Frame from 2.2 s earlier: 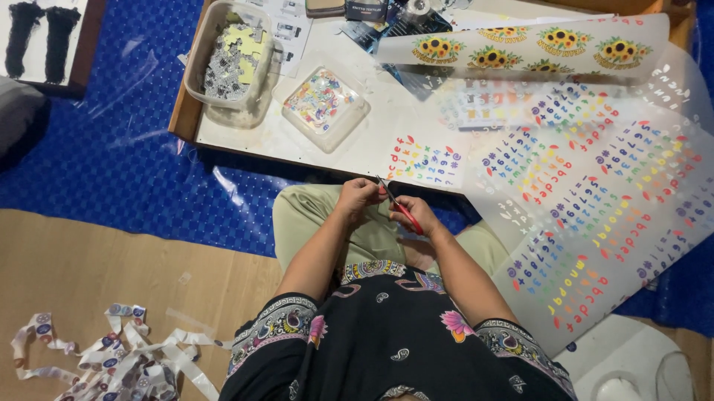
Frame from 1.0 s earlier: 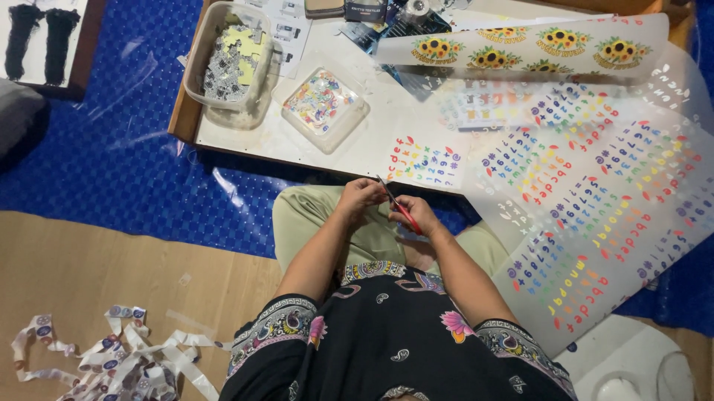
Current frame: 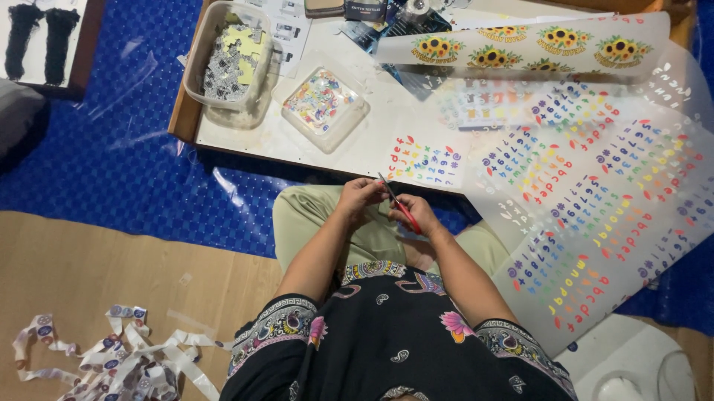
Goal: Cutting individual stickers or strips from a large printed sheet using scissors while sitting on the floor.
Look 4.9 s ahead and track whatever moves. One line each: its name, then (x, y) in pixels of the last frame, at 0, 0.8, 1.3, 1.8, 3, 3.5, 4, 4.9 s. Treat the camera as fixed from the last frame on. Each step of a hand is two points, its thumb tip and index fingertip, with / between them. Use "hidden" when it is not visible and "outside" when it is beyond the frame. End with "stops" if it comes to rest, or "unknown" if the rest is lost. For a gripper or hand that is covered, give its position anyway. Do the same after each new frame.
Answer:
right hand: (386, 213)/(390, 206) (388, 214)/(391, 207) (386, 214)/(390, 209) (391, 217)/(395, 211) (396, 224)/(398, 217) (396, 218)/(399, 211) (394, 219)/(397, 214) (399, 223)/(401, 216)

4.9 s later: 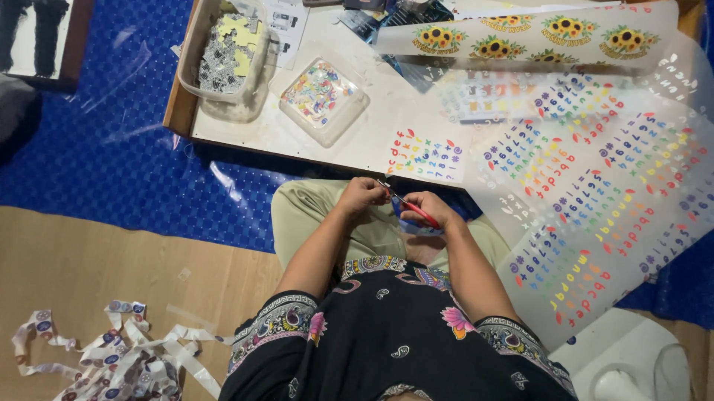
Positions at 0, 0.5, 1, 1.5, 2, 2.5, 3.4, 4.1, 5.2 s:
red-handled scissors: (408, 205) (426, 186) (438, 188) (417, 195) (410, 193) (390, 204) stops
tiny red letter sticker piece: (387, 189) (367, 145) hidden hidden hidden hidden hidden hidden hidden
left hand: (384, 191)/(385, 193) (368, 144)/(367, 144) (340, 91)/(338, 87) (399, 170)/(390, 155) (381, 163)/(378, 159) (368, 180)/(359, 153) (372, 180)/(366, 156) (371, 183)/(365, 158) (375, 191)/(377, 179)
right hand: (399, 219)/(401, 212) (411, 195)/(414, 186) (422, 193)/(429, 185) (402, 199)/(410, 191) (397, 200)/(402, 192) (380, 213)/(382, 208) stops

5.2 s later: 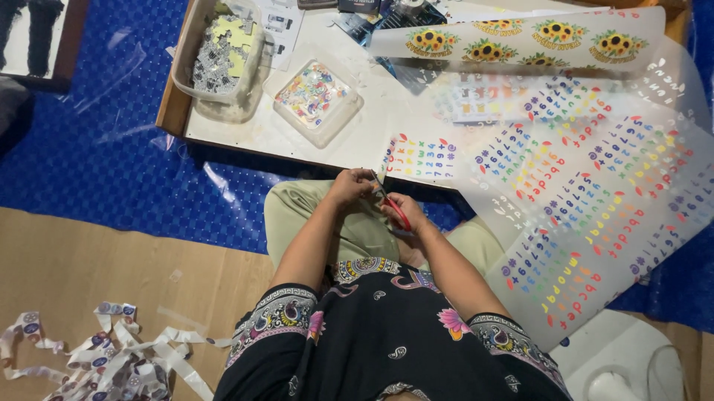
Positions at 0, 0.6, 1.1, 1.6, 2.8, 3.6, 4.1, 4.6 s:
red-handled scissors: (390, 203) (398, 195) (403, 190) (388, 201) (388, 200) (389, 199) stops
left hand: (370, 189)/(373, 177) (380, 203)/(385, 181) (381, 193)/(380, 196) (369, 178)/(367, 179) (371, 179)/(369, 180) (375, 182)/(372, 186) stops
right hand: (378, 209)/(381, 207) (383, 203)/(388, 185) (384, 197)/(392, 181) (373, 210)/(376, 201) (374, 207)/(377, 201) (376, 208)/(380, 202) stops

